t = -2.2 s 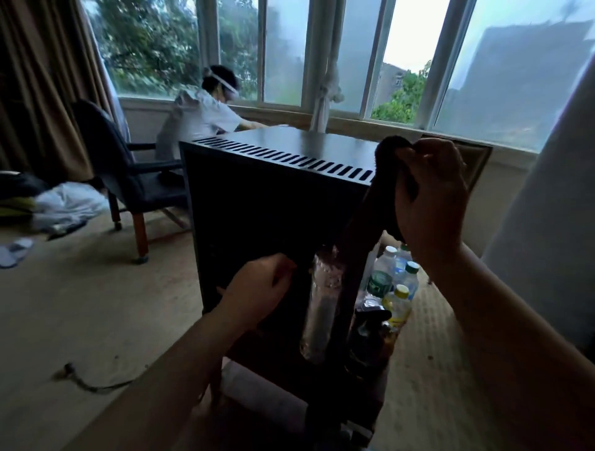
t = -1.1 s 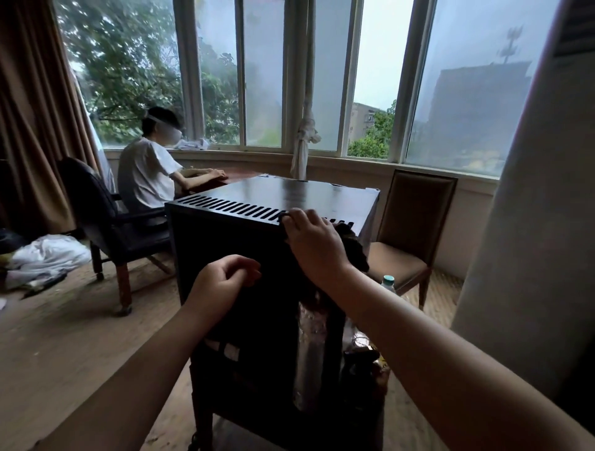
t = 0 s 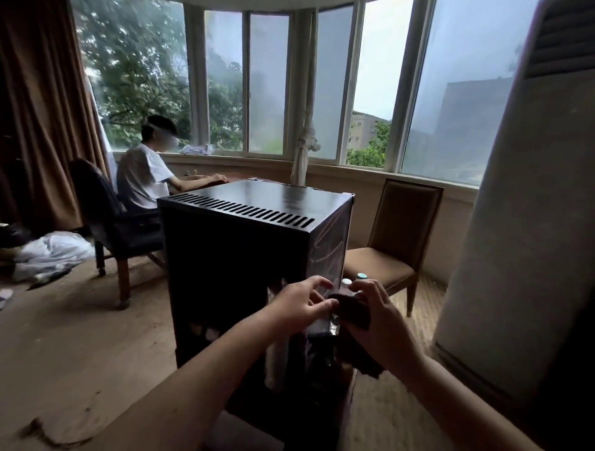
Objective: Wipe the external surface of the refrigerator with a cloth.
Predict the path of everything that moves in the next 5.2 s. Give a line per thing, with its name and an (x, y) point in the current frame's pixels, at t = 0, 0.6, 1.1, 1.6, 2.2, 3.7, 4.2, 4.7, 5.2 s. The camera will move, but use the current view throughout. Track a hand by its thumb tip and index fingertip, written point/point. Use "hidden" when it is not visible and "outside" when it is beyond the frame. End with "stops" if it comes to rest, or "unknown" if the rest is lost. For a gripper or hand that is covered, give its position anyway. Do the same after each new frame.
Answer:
dark brown cloth: (353, 321) (407, 365) (334, 443) (329, 422) (362, 341) (422, 313) (372, 341) (445, 354) (405, 344)
left hand: (337, 305)/(333, 291) (394, 328)/(398, 320) (321, 399)/(322, 388) (319, 384)/(320, 373) (348, 342)/(350, 335) (374, 317)/(366, 310) (345, 381)/(340, 372) (430, 418)/(418, 409) (357, 348)/(342, 325)
right hand: (336, 319)/(350, 289) (418, 357)/(420, 321) (368, 411)/(366, 401) (352, 388)/(352, 384) (376, 337)/(375, 332) (431, 317)/(420, 302) (374, 338)/(371, 327) (450, 351)/(440, 333) (406, 345)/(403, 328)

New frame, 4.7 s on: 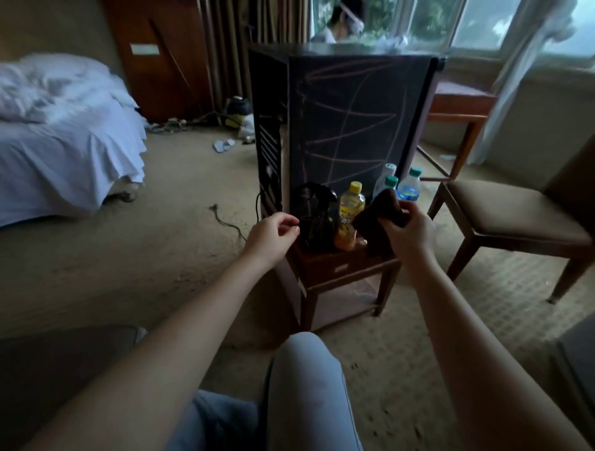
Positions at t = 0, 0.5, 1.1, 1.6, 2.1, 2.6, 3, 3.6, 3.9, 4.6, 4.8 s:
dark brown cloth: (378, 219) (368, 212) (360, 214) (269, 239) (177, 286) (200, 281) (302, 240) (376, 232) (377, 225) (358, 147) (346, 92)
spray bottle with black trigger head: (317, 219) (317, 219) (319, 217) (215, 244) (24, 350) (16, 388) outside hidden hidden hidden hidden
iced tea bottle with yellow cap: (350, 214) (350, 214) (350, 214) (350, 214) (350, 214) (350, 214) (350, 214) (350, 214) (349, 215) (305, 162) (284, 146)
left hand: (298, 227)/(299, 222) (324, 195)/(326, 175) (320, 202)/(316, 189) (214, 220)/(204, 204) (34, 311)/(19, 294) (79, 319)/(68, 303) (247, 241)/(247, 232) (354, 206)/(341, 183) (364, 208)/(347, 190) (317, 146)/(304, 125) (291, 118)/(280, 104)
right hand: (381, 216)/(391, 203) (370, 213)/(376, 198) (359, 215)/(364, 200) (273, 233)/(276, 217) (175, 277)/(178, 256) (200, 274)/(201, 252) (304, 243)/(308, 224) (378, 233)/(381, 221) (378, 226)/(382, 211) (359, 140)/(365, 131) (348, 82)/(354, 72)

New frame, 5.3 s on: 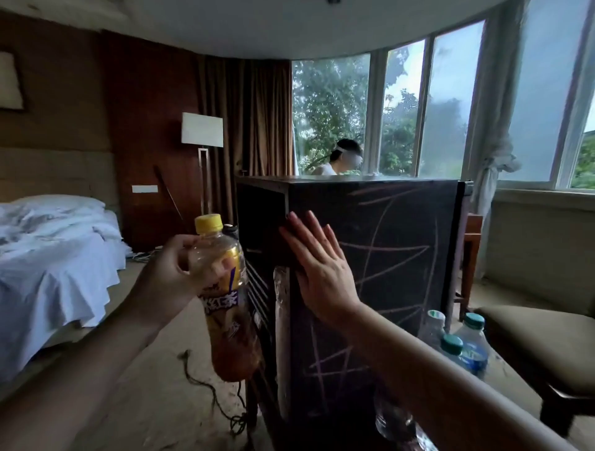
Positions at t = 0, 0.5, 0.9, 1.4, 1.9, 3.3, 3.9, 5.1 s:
dark brown cloth: (286, 244) (309, 174) (433, 168) (336, 197) (449, 212) (321, 446) (334, 293) (349, 319)
iced tea bottle with yellow cap: (226, 299) (235, 263) (241, 272) (241, 269) (211, 296) (213, 413) (224, 407) (251, 403)
left hand: (228, 261)/(214, 240) (240, 214)/(228, 207) (250, 233)/(237, 217) (249, 228)/(235, 219) (237, 255)/(223, 234) (239, 364)/(208, 324) (245, 359)/(215, 327) (270, 358)/(241, 332)
right hand: (298, 259)/(284, 225) (309, 194)/(317, 162) (431, 187)/(427, 164) (333, 220)/(338, 184) (450, 226)/(459, 206) (329, 449)/(308, 431) (346, 309)/(325, 293) (357, 331)/(343, 317)

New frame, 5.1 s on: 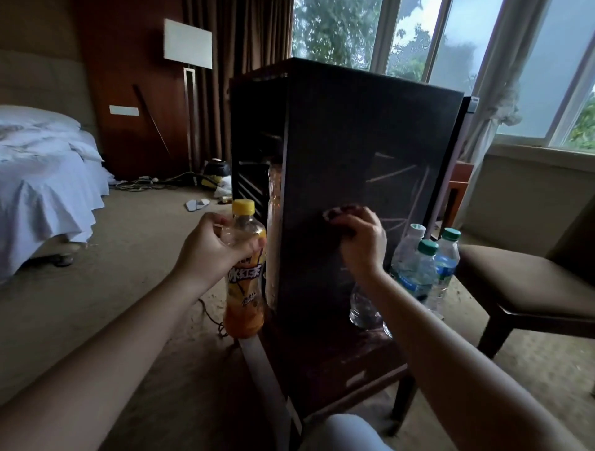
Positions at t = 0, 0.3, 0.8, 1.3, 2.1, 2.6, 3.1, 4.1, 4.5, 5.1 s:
dark brown cloth: (338, 221) (326, 319) (350, 333) (369, 290) (400, 66) (400, 75) (457, 141) (508, 237) (499, 128) (476, 102)
iced tea bottle with yellow cap: (244, 270) (252, 273) (301, 292) (314, 262) outside outside outside stops
water bottle with green cap and blue label: (416, 279) (416, 279) (416, 279) (416, 279) (416, 279) (416, 279) (416, 279) (441, 263) outside outside
left hand: (264, 238)/(235, 219) (268, 247)/(240, 226) (321, 274)/(293, 247) (335, 241)/(306, 207) outside (363, 23)/(328, 24) (402, 74)/(380, 39) (465, 251)/(428, 221) outside (420, 39)/(388, 11)
right hand: (344, 233)/(332, 219) (329, 324)/(314, 311) (349, 347)/(339, 321) (371, 306)/(369, 280) (404, 91)/(398, 50) (405, 96)/(400, 61) (467, 158)/(460, 129) (491, 254)/(511, 227) (488, 139)/(500, 109) (464, 107)/(481, 80)

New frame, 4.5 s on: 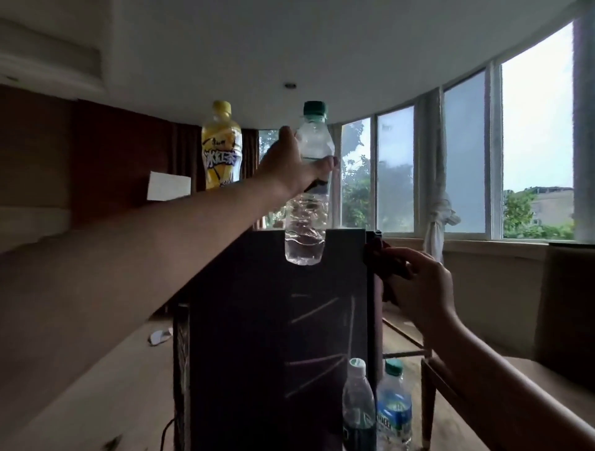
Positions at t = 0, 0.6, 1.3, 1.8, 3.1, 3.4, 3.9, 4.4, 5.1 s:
dark brown cloth: (383, 265) (359, 245) (342, 401) (340, 426) (306, 385) (307, 278) outside outside outside
water bottle with green cap and blue label: (310, 184) (292, 164) hidden hidden (271, 213) (271, 213) hidden hidden hidden
left hand: (332, 156)/(300, 139) (309, 198)/(283, 181) outside/(301, 422) outside outside/(228, 449) outside outside outside outside
right hand: (379, 274)/(377, 251) (353, 248)/(355, 229) (332, 394)/(338, 383) (332, 426)/(338, 407) (313, 390)/(293, 384) (302, 275)/(299, 272) outside outside outside

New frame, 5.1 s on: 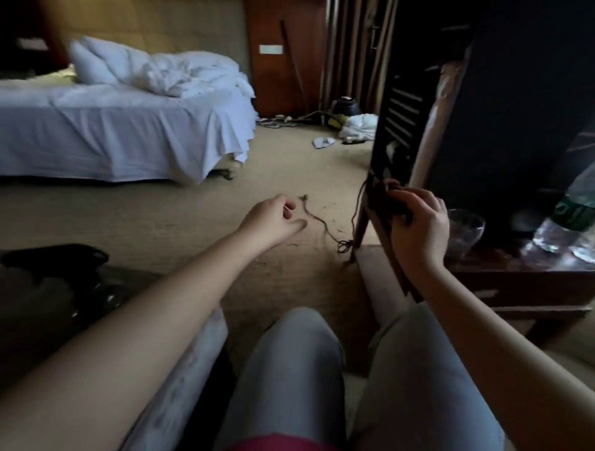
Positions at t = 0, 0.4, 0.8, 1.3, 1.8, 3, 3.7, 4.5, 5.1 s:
dark brown cloth: (389, 200) (276, 240) (279, 249) (469, 245) (505, 238) (552, 228) (560, 206) outside outside
spray bottle with black trigger head: (84, 288) (84, 288) (89, 322) (303, 273) (386, 250) (451, 215) (440, 220) stops
left hand: (306, 221)/(294, 207) (146, 261)/(133, 235) (106, 259)/(77, 249) (321, 228)/(304, 221) (412, 210)/(399, 202) (494, 157)/(473, 151) (522, 180)/(525, 161) outside outside
right hand: (400, 217)/(391, 192) (292, 252)/(277, 232) (289, 250)/(278, 234) (474, 252)/(470, 231) (499, 230)/(494, 236) (511, 223)/(538, 218) (550, 207)/(550, 187) outside outside

